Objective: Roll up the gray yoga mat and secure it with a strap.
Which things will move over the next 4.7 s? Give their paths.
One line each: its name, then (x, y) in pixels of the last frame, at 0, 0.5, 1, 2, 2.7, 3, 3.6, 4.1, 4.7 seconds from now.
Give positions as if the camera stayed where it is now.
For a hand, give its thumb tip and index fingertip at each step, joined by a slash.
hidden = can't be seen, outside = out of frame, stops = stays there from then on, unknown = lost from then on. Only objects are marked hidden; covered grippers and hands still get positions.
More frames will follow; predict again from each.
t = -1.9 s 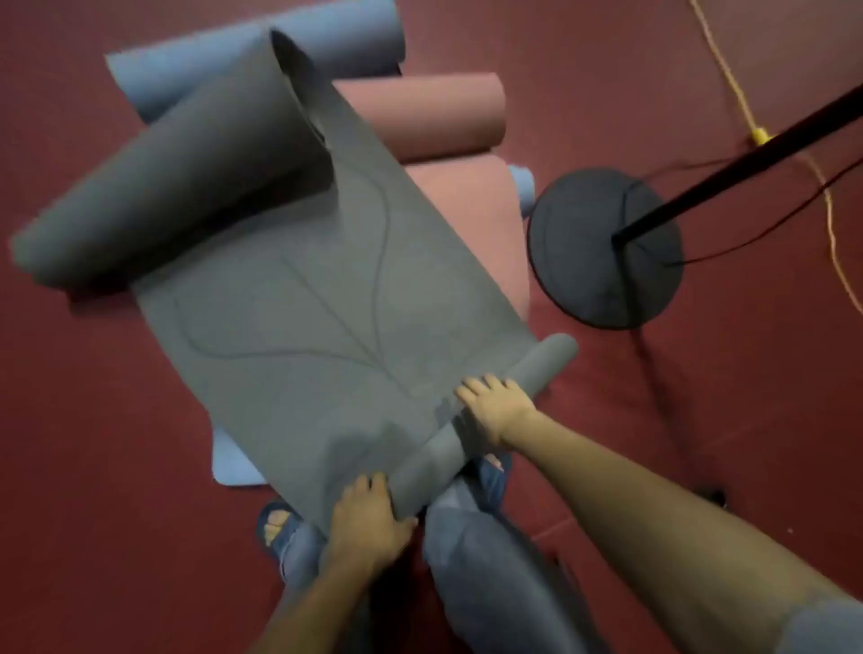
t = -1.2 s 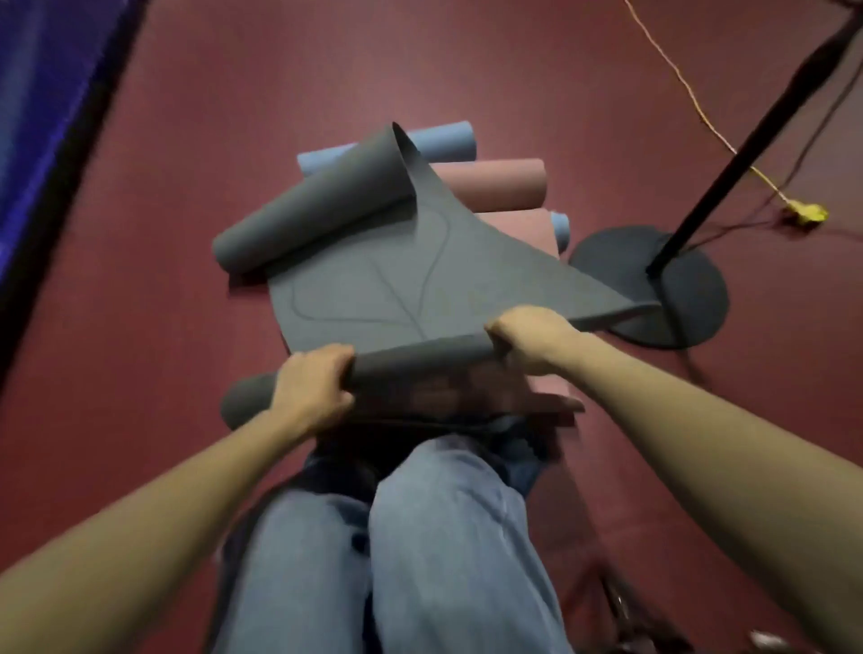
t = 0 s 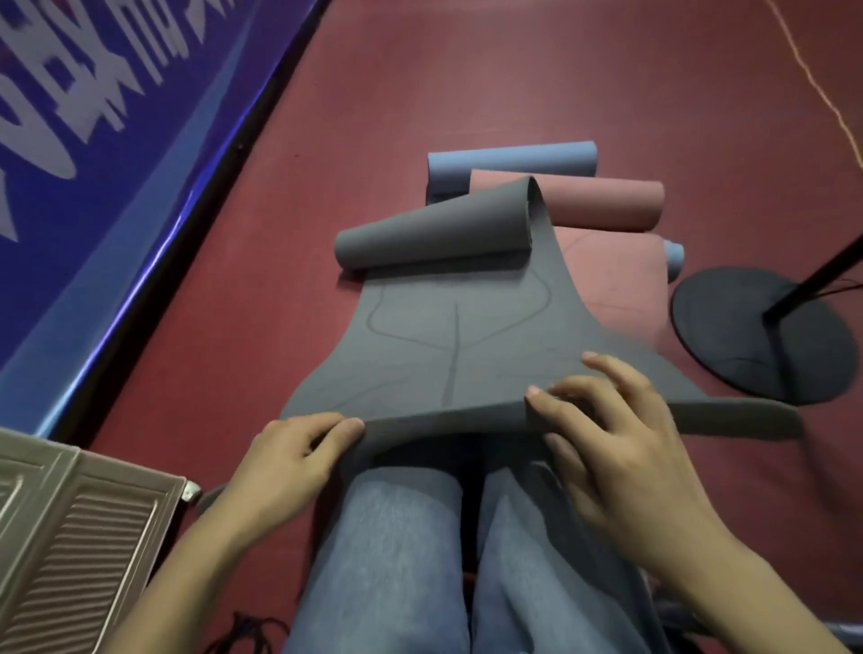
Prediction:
gray yoga mat: (458, 330) (456, 354) (449, 356) (449, 404) (452, 388) (450, 386) (450, 378) (452, 366) (445, 393)
left hand: (358, 420)/(335, 450) (362, 419)/(359, 422) (378, 448)/(360, 443) (362, 503)/(351, 521) (389, 470)/(351, 465) (389, 477)/(358, 485) (402, 494)/(371, 478) (387, 421)/(364, 452) (392, 475)/(356, 493)
right hand: (559, 434)/(542, 395) (534, 461)/(542, 426) (539, 467)/(540, 461) (542, 489)/(538, 491) (548, 543)/(558, 514) (542, 558)/(539, 509) (530, 499)/(549, 493) (516, 433)/(533, 454) (516, 498)/(530, 495)

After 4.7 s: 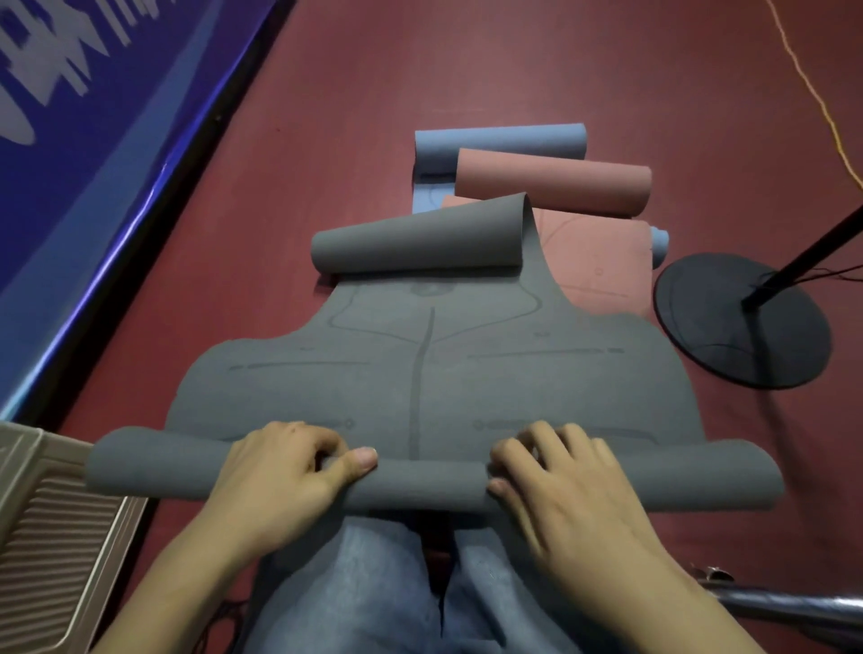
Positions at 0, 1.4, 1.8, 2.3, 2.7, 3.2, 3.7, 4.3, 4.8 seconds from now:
gray yoga mat: (425, 371) (426, 340) (429, 327) (430, 329) (431, 331) (427, 385) (429, 375) (428, 353) (417, 384)
left hand: (368, 454)/(332, 473) (391, 405)/(359, 394) (386, 368)/(372, 393) (422, 458)/(379, 393) (409, 421)/(386, 381) (368, 531)/(377, 489) (393, 529)/(395, 448) (427, 468)/(411, 404) (400, 500)/(398, 460)
right hand: (495, 477)/(509, 474) (482, 401)/(502, 404) (469, 385)/(480, 382) (470, 369)/(498, 369) (464, 376)/(513, 379) (506, 532)/(520, 480) (497, 481)/(496, 435) (493, 460)/(489, 410) (478, 512)/(483, 451)

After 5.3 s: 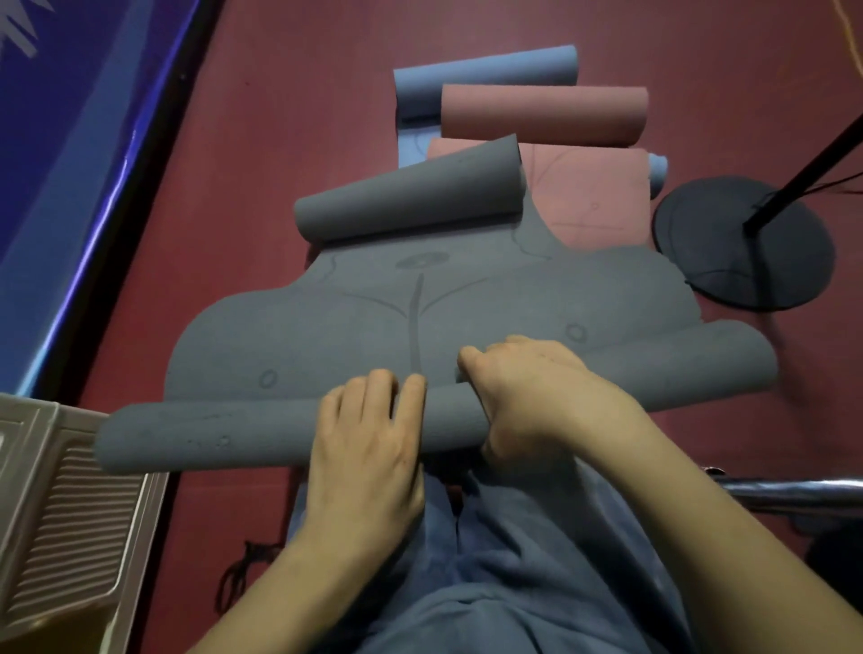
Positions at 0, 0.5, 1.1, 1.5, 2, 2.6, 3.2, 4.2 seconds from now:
gray yoga mat: (421, 324) (418, 309) (416, 301) (417, 290) (418, 272) (422, 263) (424, 263) (428, 272)
left hand: (404, 458)/(405, 388) (414, 426)/(413, 374) (403, 417)/(407, 352) (405, 395)/(407, 345) (422, 361)/(402, 306) (425, 344)/(406, 291) (419, 339)/(405, 280) (427, 358)/(408, 311)
right hand: (476, 440)/(467, 378) (484, 415)/(475, 354) (490, 421)/(469, 378) (460, 382)/(460, 328) (461, 352)/(452, 308) (456, 344)/(458, 282) (459, 337)/(456, 280) (454, 355)/(462, 302)

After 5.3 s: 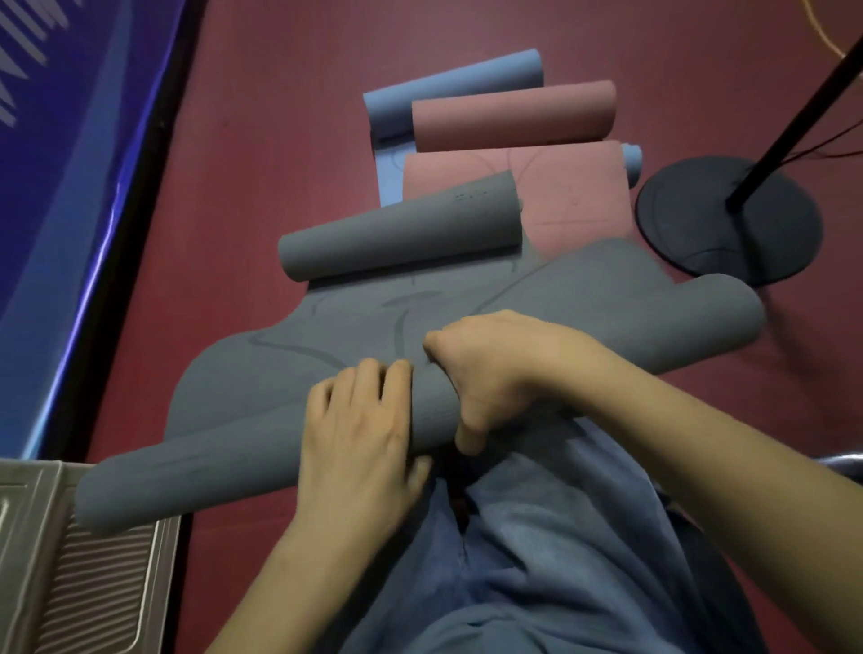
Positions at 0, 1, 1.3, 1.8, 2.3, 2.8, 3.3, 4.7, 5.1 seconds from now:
gray yoga mat: (411, 337) (412, 318) (404, 309) (402, 308) (404, 294) (408, 292) (394, 334) (407, 350) (392, 337)
left hand: (418, 463)/(397, 379) (420, 405)/(396, 335) (415, 399)/(386, 334) (394, 386)/(374, 329) (401, 359)/(375, 300) (411, 364)/(364, 303) (370, 421)/(351, 356) (397, 455)/(381, 377) (387, 431)/(365, 341)
right hand: (462, 452)/(449, 379) (482, 392)/(451, 326) (491, 381)/(447, 327) (457, 373)/(439, 309) (477, 350)/(454, 303) (457, 347)/(445, 275) (453, 400)/(437, 314) (466, 435)/(444, 345) (458, 415)/(428, 345)

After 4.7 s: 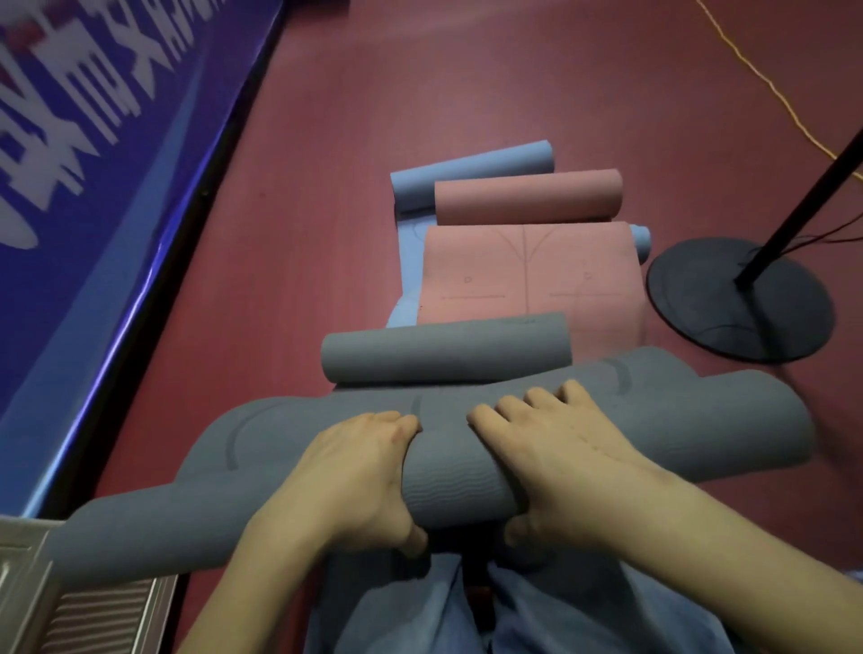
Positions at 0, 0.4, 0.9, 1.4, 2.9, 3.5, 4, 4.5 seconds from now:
gray yoga mat: (442, 432) (428, 418) (434, 408) (436, 393) (454, 466) (446, 476) (446, 466) (435, 437)
left hand: (431, 543)/(416, 457) (421, 516)/(401, 420) (412, 488)/(400, 413) (436, 463)/(405, 387) (424, 572)/(406, 486) (433, 602)/(421, 496) (442, 598)/(402, 461) (449, 522)/(420, 438)
right hand: (500, 524)/(478, 428) (494, 503)/(461, 426) (474, 477)/(459, 387) (490, 444)/(459, 372) (502, 553)/(491, 460) (496, 585)/(491, 467) (489, 556)/(494, 437) (450, 441)/(486, 409)

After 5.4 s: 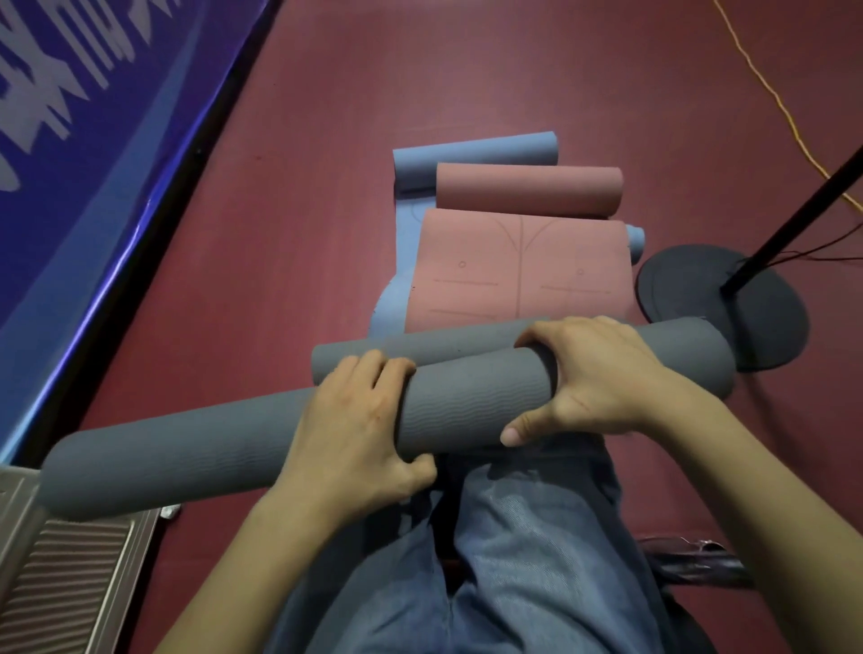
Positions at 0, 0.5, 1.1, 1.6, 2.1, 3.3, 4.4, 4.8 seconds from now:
gray yoga mat: (431, 402) (431, 392) (424, 451) (428, 464) (437, 446) (427, 423) (446, 460) (431, 426)
left hand: (426, 457)/(404, 378) (390, 481)/(387, 391) (377, 541)/(376, 459) (401, 578)/(396, 469) (404, 556)/(433, 415) (425, 529)/(400, 401) (413, 563)/(404, 458) (424, 505)/(425, 402)
right hand: (500, 443)/(518, 354) (485, 419)/(510, 355) (483, 497)/(520, 414) (494, 500)/(529, 443) (494, 456)/(514, 414) (485, 378)/(503, 366) (491, 543)/(518, 451) (486, 498)/(501, 417)

